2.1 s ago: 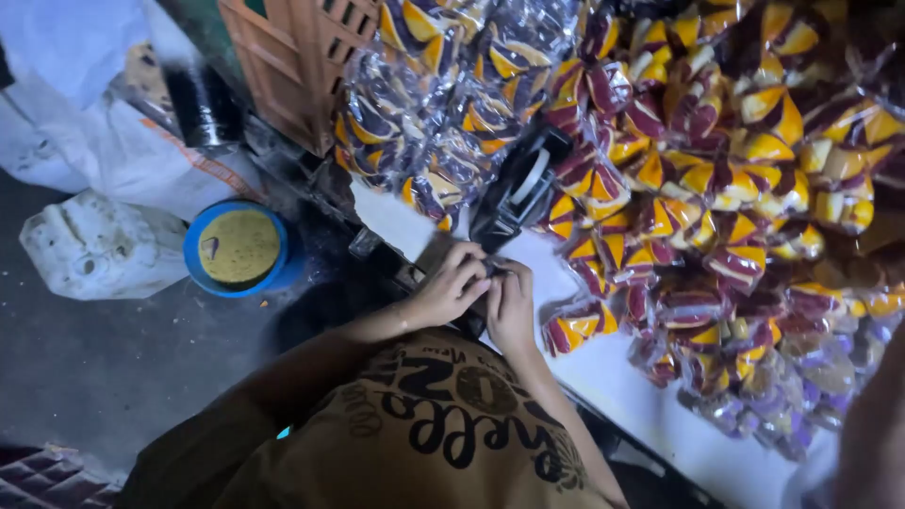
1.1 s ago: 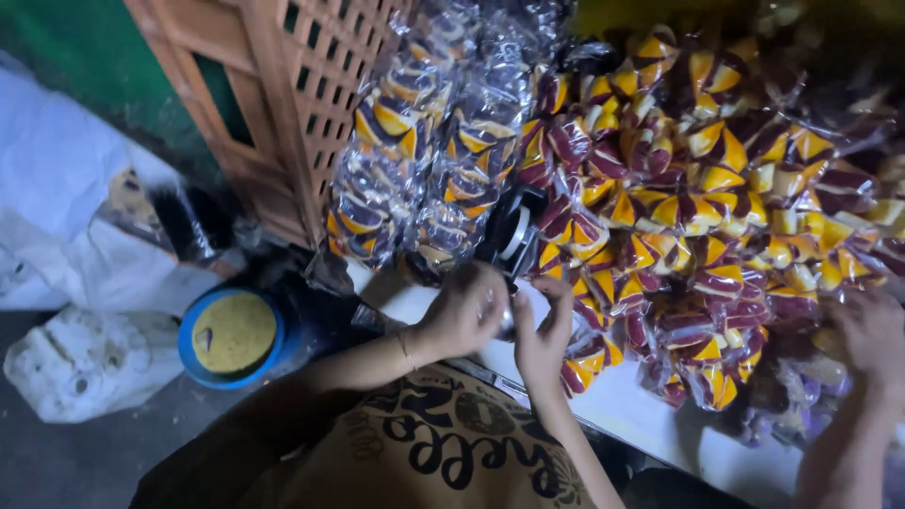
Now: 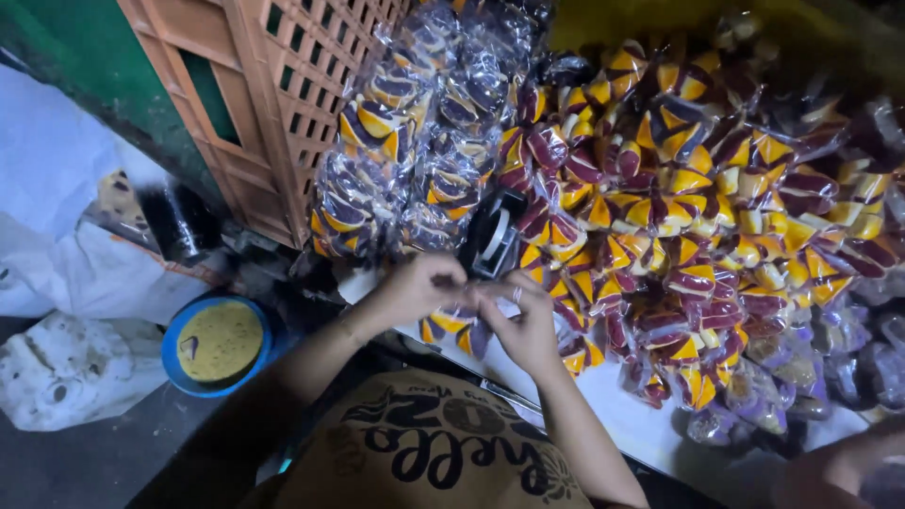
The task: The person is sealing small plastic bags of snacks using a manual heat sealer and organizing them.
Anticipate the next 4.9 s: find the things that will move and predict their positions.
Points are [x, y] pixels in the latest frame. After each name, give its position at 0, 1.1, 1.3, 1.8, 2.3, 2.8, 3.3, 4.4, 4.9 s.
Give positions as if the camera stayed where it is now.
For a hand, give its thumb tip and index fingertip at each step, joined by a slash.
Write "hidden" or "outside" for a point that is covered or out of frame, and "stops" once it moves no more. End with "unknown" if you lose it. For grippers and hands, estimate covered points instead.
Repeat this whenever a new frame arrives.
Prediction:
bagged purple and orange snack: [455, 325] [475, 378] [472, 367] [461, 342] [458, 307] hidden hidden hidden hidden
bagged purple and orange snack: [344, 223] [344, 223] [344, 223] [344, 223] [344, 223] [378, 234] [432, 326] [480, 341] [465, 343]
left hand: [471, 302]/[464, 295] [482, 345]/[460, 355] [466, 332]/[448, 337] [456, 312]/[449, 306] [453, 273]/[452, 254] [421, 261]/[438, 251] [456, 302]/[450, 302] [478, 325]/[458, 337] [455, 323]/[439, 335]
right hand: [473, 299]/[473, 295] [488, 341]/[485, 353] [475, 328]/[495, 318] [487, 307]/[491, 310] [448, 343]/[465, 290] [393, 247]/[396, 225] [449, 315]/[456, 317] [488, 303]/[516, 293] [479, 332]/[478, 327]

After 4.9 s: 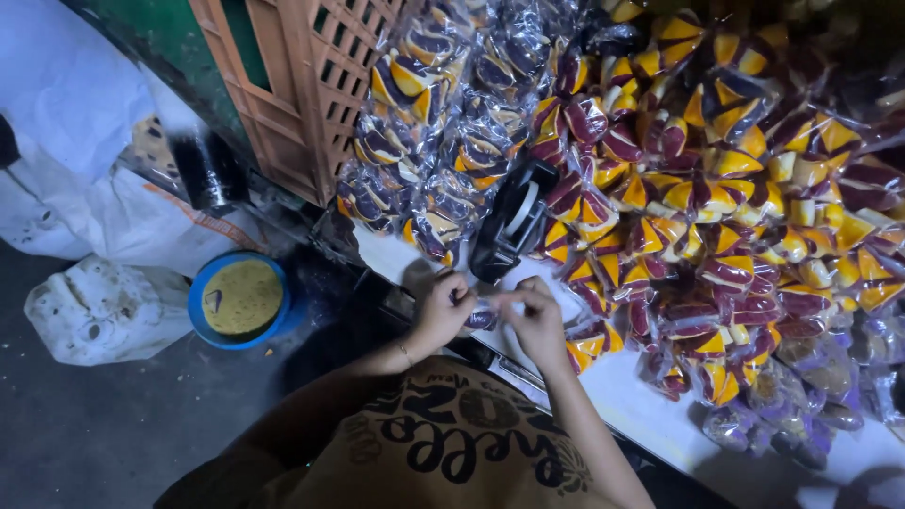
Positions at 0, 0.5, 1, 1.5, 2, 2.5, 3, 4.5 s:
bagged purple and orange snack: [481, 312] [474, 305] [683, 137] hidden hidden hidden hidden hidden
bagged purple and orange snack: [438, 229] [438, 229] [470, 248] [466, 272] [491, 311] [486, 310] [482, 323] hidden
left hand: [472, 293]/[455, 303] [462, 250]/[449, 235] [459, 233]/[459, 233] [489, 244]/[488, 245] [497, 307]/[498, 299] [482, 301]/[474, 297] [477, 294]/[471, 279] [397, 163]/[362, 115]
right hand: [495, 304]/[495, 298] [477, 318]/[483, 278] [456, 278]/[530, 228] [486, 280]/[492, 282] [508, 276]/[513, 270] [503, 303]/[503, 307] [503, 248]/[509, 257] [475, 119]/[474, 123]

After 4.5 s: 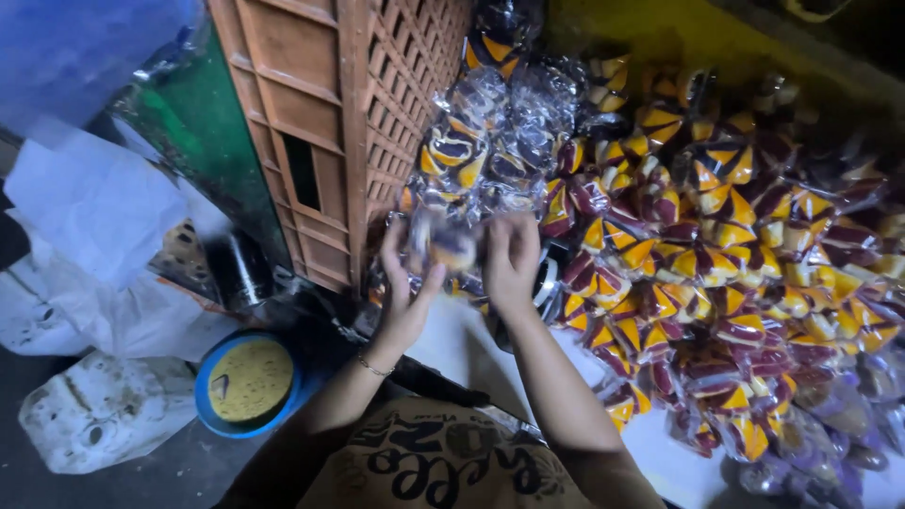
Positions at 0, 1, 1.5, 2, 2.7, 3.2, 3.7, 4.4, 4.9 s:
bagged purple and orange snack: [447, 247] [514, 399] [513, 390] [514, 387] [535, 369] [764, 208] [794, 182] stops
bagged purple and orange snack: hidden hidden hidden hidden hidden [473, 206] [522, 355] [534, 422] [533, 429]
left hand: [440, 267]/[403, 225] [540, 395]/[529, 392] [526, 389]/[519, 364] [513, 369]/[504, 362] [540, 370]/[542, 378] [497, 222]/[498, 210] [547, 355]/[547, 329] [540, 420]/[525, 410] [543, 412]/[540, 407]
right hand: [507, 222]/[505, 224] [550, 380]/[543, 378] [525, 386]/[527, 385] [540, 330]/[546, 332] [547, 352]/[565, 332] [725, 288]/[738, 265] [520, 366]/[522, 362] [539, 385]/[526, 367] [530, 397]/[535, 383]

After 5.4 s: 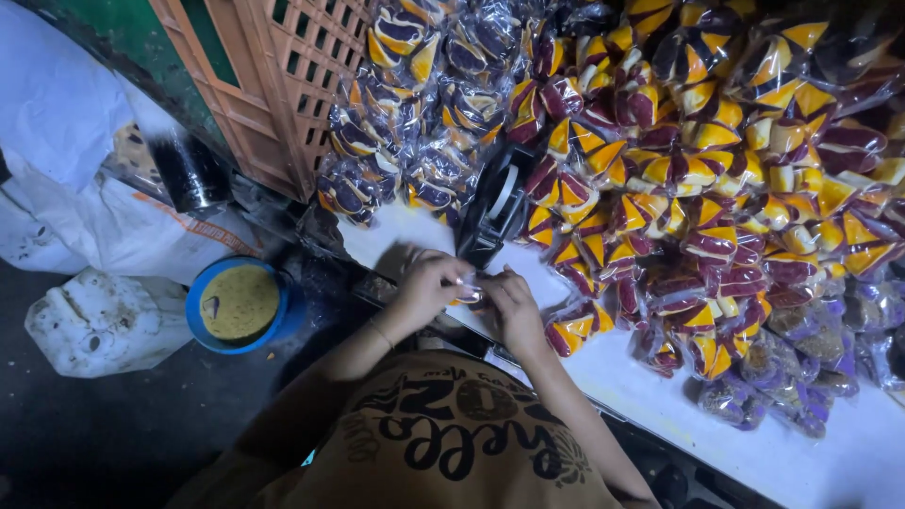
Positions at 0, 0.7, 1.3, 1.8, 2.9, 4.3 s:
bagged purple and orange snack: [468, 294] [466, 301] [454, 253] [717, 45] hidden hidden
bagged purple and orange snack: [438, 184] [438, 184] [438, 184] [439, 187] [464, 327] [462, 292]
left hand: [475, 295]/[461, 285] [462, 271]/[451, 267] [457, 230]/[447, 236] [428, 197]/[427, 180] [479, 312]/[473, 302] [457, 272]/[439, 276]
right hand: [480, 294]/[476, 284] [485, 237]/[489, 245] [478, 237]/[482, 229] [592, 210]/[580, 212] [469, 310]/[472, 297] [489, 270]/[494, 272]

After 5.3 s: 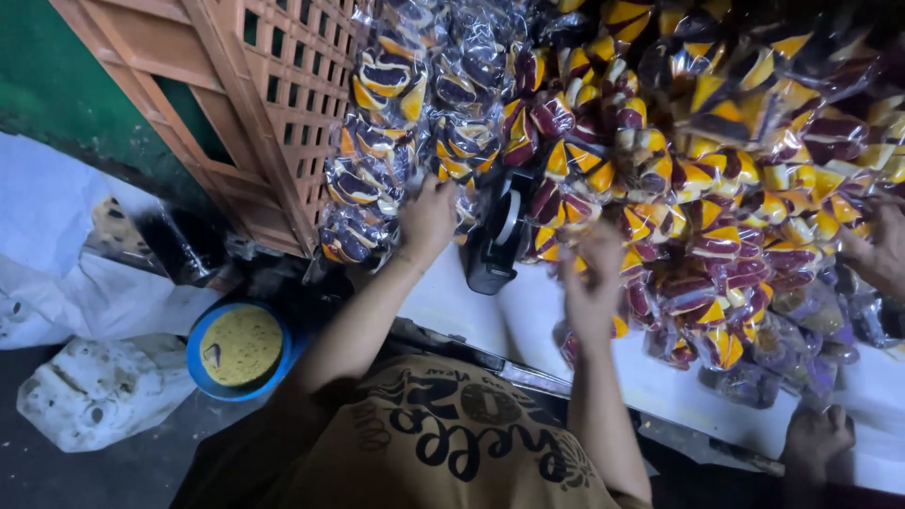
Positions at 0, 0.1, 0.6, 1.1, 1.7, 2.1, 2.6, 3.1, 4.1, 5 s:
bagged purple and orange snack: [728, 106] [703, 119] stops
bagged purple and orange snack: [452, 206] [472, 212] [483, 340] [499, 355] [494, 328] [492, 334] [495, 330] [491, 332] hidden hidden
bagged purple and orange snack: hidden hidden hidden hidden hidden hidden hidden hidden [408, 258] [487, 346]
left hand: [452, 205]/[452, 193] [462, 207]/[468, 205] [517, 307]/[501, 308] [508, 343]/[509, 337] [504, 322]/[479, 304] [489, 310]/[477, 310] [488, 305]/[487, 297] [482, 308]/[482, 304] [415, 270]/[398, 237] [502, 337]/[494, 326]
right hand: [566, 247]/[573, 231] [533, 261]/[535, 250] [509, 357]/[496, 336] [498, 321]/[509, 300] [506, 317]/[503, 314] [514, 292]/[529, 282] [515, 304]/[513, 301] [491, 354]/[491, 307] [442, 225]/[431, 226] [518, 314]/[507, 297]

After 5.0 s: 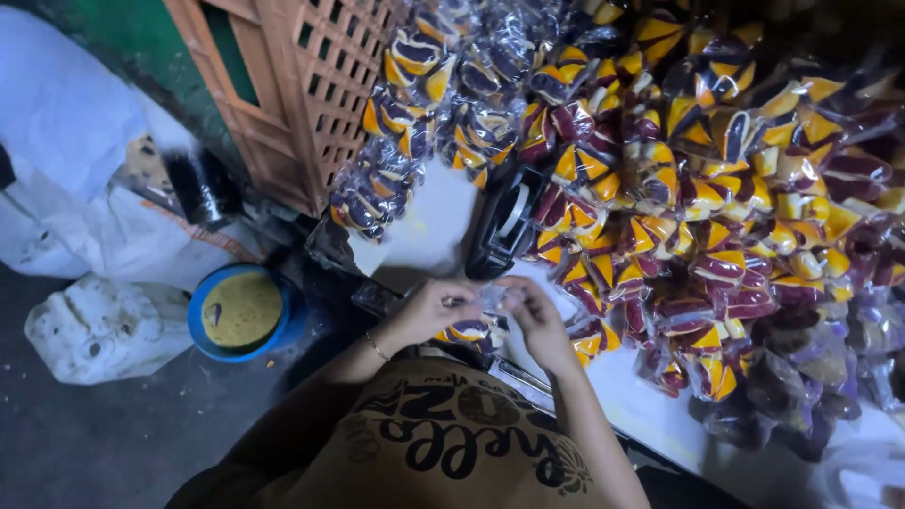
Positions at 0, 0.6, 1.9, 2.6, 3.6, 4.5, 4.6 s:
bagged purple and orange snack: [470, 325] [478, 309] [471, 292] hidden hidden hidden hidden
bagged purple and orange snack: [365, 202] [365, 202] [365, 202] [448, 265] [471, 322] [480, 315] [479, 313]
left hand: [485, 317]/[479, 307] [483, 304]/[475, 294] [464, 255]/[451, 269] [440, 231]/[417, 188] [484, 310]/[486, 300] [472, 293]/[457, 299] [469, 290]/[454, 295]
right hand: [505, 298]/[497, 280] [490, 307]/[482, 300] [451, 302]/[465, 270] [453, 252]/[453, 249] [486, 310]/[493, 304] [487, 273]/[490, 269] [501, 287]/[499, 282]

